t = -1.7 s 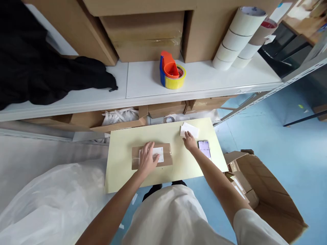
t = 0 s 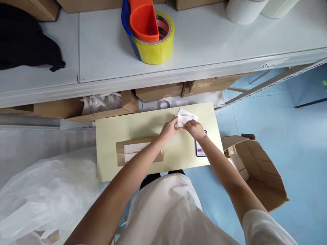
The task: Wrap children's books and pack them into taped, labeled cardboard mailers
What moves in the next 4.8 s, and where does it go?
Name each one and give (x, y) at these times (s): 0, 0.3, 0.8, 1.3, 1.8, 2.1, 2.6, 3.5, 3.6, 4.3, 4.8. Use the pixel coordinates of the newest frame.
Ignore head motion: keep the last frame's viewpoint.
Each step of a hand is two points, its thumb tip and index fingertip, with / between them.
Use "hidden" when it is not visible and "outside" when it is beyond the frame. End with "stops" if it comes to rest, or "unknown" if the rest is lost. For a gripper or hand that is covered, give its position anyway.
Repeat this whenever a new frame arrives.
white shipping label: (186, 118) (185, 120) (175, 115) (166, 121) (164, 119) (167, 122) (162, 120) (115, 190) (115, 195) (112, 203) (98, 197)
left hand: (181, 129)/(179, 118) (176, 127)/(180, 118) (174, 121)/(175, 119) (168, 119)/(157, 106) (174, 115)/(175, 118) (173, 115)/(172, 117) (163, 110)/(163, 112) (107, 207)/(120, 194) (96, 219)/(112, 201) (92, 225)/(105, 210) (99, 217)/(110, 207)
right hand: (182, 127)/(186, 128) (185, 126)/(183, 126) (183, 120)/(187, 112) (182, 116)/(181, 117) (180, 115)/(179, 117) (183, 119)/(180, 111) (179, 116)/(179, 108) (117, 204)/(110, 196) (118, 206)/(108, 199) (114, 214)/(103, 210) (107, 221)/(104, 211)

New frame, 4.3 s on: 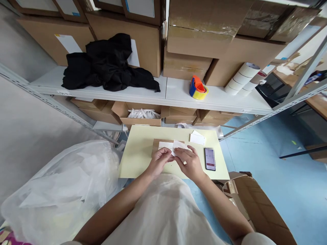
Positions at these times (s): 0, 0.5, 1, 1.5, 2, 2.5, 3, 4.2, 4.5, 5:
white shipping label: (179, 148) (172, 145) (164, 145) (164, 146) (168, 151) (172, 141) (174, 148) (176, 149) (172, 159) (170, 149)
translucent label backing paper: hidden hidden hidden hidden (165, 144) (151, 131) hidden hidden hidden hidden
left hand: (172, 153)/(171, 155) (173, 153)/(173, 155) (171, 156)/(172, 159) (170, 157)/(170, 161) (161, 150)/(161, 153) (139, 125)/(139, 128) (142, 109)/(143, 110) (166, 149)/(164, 151) (161, 157)/(160, 160) (161, 148)/(159, 147)
right hand: (176, 158)/(172, 154) (175, 158)/(172, 154) (172, 158)/(169, 157) (171, 159)/(168, 158) (174, 151)/(175, 154) (184, 147)/(184, 151) (180, 150)/(179, 154) (190, 148)/(189, 152) (184, 156)/(184, 161) (179, 148)/(179, 151)

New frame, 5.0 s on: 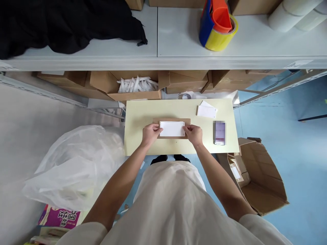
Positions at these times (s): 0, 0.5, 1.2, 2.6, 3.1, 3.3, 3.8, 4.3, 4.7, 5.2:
small brown cardboard mailer: (172, 129) (172, 129) (172, 129) (171, 128) (172, 128) (170, 130) (226, 153) (306, 199) (300, 180) hidden
white shipping label: (172, 129) (171, 127) (171, 128) (171, 128) (172, 128) (170, 129) (228, 154) (307, 199) hidden hidden
left hand: (162, 129)/(160, 127) (161, 128)/(156, 125) (164, 132)/(167, 124) (158, 132)/(155, 126) (156, 131)/(154, 125) (155, 131)/(153, 125) (212, 145)/(208, 132) (298, 184)/(292, 171) (273, 178)/(269, 169) (170, 150)/(169, 144)
right hand: (184, 127)/(184, 130) (183, 126)/(183, 128) (179, 132)/(176, 125) (185, 133)/(183, 125) (188, 132)/(192, 127) (188, 132)/(189, 128) (250, 174)/(245, 170) (313, 224)/(318, 227) (283, 197)/(283, 193) (199, 145)/(197, 140)

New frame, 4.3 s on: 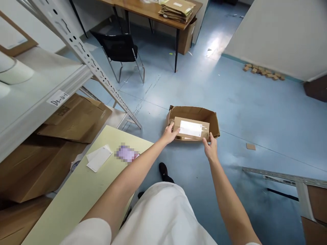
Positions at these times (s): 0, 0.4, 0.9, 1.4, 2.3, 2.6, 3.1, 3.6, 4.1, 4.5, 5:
left hand: (179, 129)/(174, 123) (165, 149)/(163, 142) outside outside unknown
right hand: (203, 139)/(209, 133) (183, 146)/(186, 138) (81, 236)/(87, 221) outside unknown

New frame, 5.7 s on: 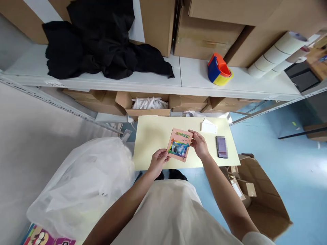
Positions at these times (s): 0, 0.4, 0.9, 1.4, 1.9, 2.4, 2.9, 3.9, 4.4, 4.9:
peach children's book with waterfall picture: (179, 144) (188, 146) (185, 139) (190, 142) (193, 144) (190, 143) (188, 144) (186, 140) (183, 139) (152, 132)
left hand: (169, 153)/(167, 153) (181, 154)/(182, 153) (179, 152)/(176, 148) (183, 154)/(181, 150) (186, 156)/(184, 152) (178, 151)/(183, 151) (183, 155)/(181, 151) (182, 152)/(178, 143) (178, 149)/(175, 141) (146, 137)/(147, 132)
right hand: (193, 134)/(189, 133) (195, 138)/(189, 128) (197, 131)/(195, 129) (205, 132)/(201, 131) (205, 135)/(200, 129) (202, 135)/(200, 132) (203, 137)/(199, 131) (199, 147)/(195, 141) (196, 142)/(191, 139) (159, 132)/(157, 132)

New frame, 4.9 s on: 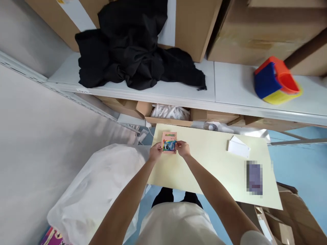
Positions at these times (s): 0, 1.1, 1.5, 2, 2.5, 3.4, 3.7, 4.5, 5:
peach children's book with waterfall picture: (169, 142) (164, 135) stops
orange and blue tape dispenser with yellow tape: (276, 82) (276, 82) (276, 82) (274, 85) (286, 82) (229, 163) stops
large white plastic bag: (97, 194) (97, 194) (97, 194) (97, 194) (97, 194) (97, 194) (97, 194) (97, 194) (121, 178)
left hand: (162, 149)/(163, 144) (165, 143)/(164, 136) (216, 144)/(218, 138) (284, 82)/(260, 81) (283, 94)/(277, 85) (233, 176)/(225, 164) (231, 176)/(223, 163) (200, 189)/(200, 183) (88, 215)/(59, 217)
right hand: (176, 145)/(174, 144) (175, 155)/(174, 147) (236, 156)/(232, 150) (303, 85)/(293, 84) (300, 97)/(302, 86) (233, 174)/(236, 165) (232, 173)/(236, 164) (219, 171)/(216, 163) (120, 205)/(110, 197)

